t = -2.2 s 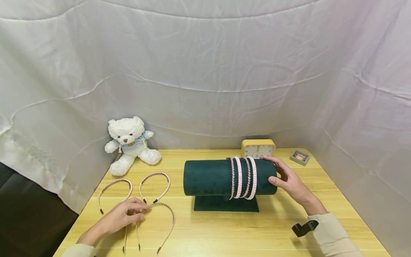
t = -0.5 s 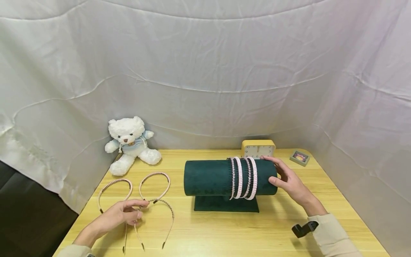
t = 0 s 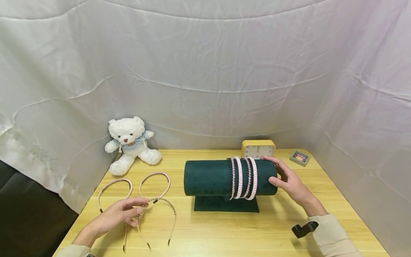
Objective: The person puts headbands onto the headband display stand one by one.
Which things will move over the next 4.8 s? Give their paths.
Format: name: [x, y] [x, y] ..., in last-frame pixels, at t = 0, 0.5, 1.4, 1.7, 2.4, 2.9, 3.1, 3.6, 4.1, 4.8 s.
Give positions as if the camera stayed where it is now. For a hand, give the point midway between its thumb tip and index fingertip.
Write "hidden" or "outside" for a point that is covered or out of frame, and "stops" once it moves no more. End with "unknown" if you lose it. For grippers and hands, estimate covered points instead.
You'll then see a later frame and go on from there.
thin pink braided headband: [157, 200] [156, 201] [155, 202] [155, 202] [153, 200] [154, 191] [157, 186] [169, 179] [177, 176] [184, 176]
left hand: [146, 205] [147, 208] [149, 208] [149, 207] [151, 202] [156, 193] [159, 185] [171, 170] [179, 168] [187, 169]

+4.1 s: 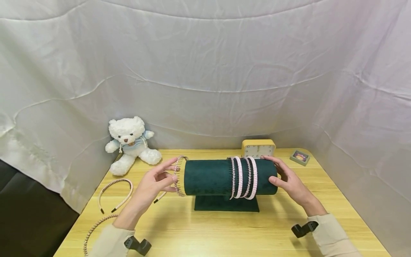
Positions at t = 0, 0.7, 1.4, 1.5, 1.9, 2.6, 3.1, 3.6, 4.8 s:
thin pink braided headband: [177, 176] [184, 176] [186, 176] [186, 176] [186, 176] [189, 177] [192, 177] [200, 177] [218, 177]
left hand: [179, 168] [187, 169] [190, 167] [189, 167] [186, 168] [191, 170] [194, 168] [202, 169] [220, 171]

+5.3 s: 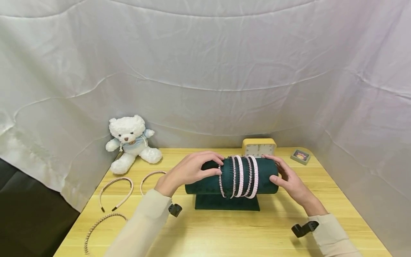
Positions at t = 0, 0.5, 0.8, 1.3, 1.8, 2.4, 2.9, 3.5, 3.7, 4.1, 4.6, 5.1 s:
left hand: [223, 169] [224, 170] [224, 169] [201, 158] [154, 163] [115, 185] [103, 207] [103, 219] [104, 218] [104, 220] [100, 217] [99, 217]

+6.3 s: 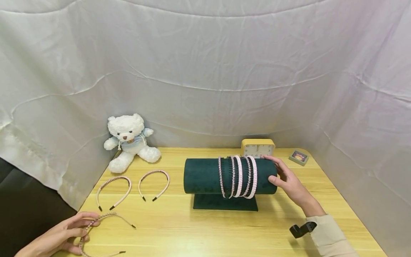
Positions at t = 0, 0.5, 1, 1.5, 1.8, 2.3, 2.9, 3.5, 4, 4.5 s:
thin pink braided headband: [91, 225] [88, 226] [83, 226] [93, 216] [103, 204] [127, 188] [153, 178] [175, 176] [182, 175] [184, 174]
left hand: [95, 221] [95, 221] [91, 215] [101, 203] [109, 192] [132, 177] [159, 166] [178, 163] [185, 160] [189, 159]

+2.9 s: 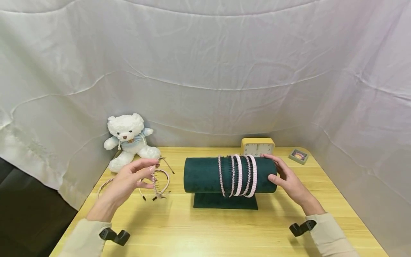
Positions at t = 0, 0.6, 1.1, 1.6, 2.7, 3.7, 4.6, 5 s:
thin pink braided headband: [153, 177] [175, 175] [182, 174] [183, 173] [188, 174] [206, 175] [213, 175] [213, 175]
left hand: [159, 166] [178, 162] [185, 159] [189, 159] [190, 167] [208, 167] [215, 166] [210, 164]

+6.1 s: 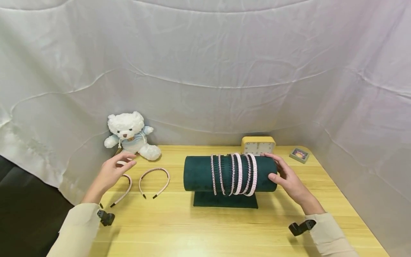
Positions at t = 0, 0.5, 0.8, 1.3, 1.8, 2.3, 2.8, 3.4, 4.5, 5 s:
pale pink braided headband: [128, 178] [128, 178] [128, 178] [128, 178] [116, 175] [115, 178] [115, 182] [110, 183] [106, 187] [104, 194]
left hand: [137, 159] [116, 169] [111, 175] [109, 182] [109, 185] [107, 189] [104, 194] [105, 190] [102, 194] [98, 200]

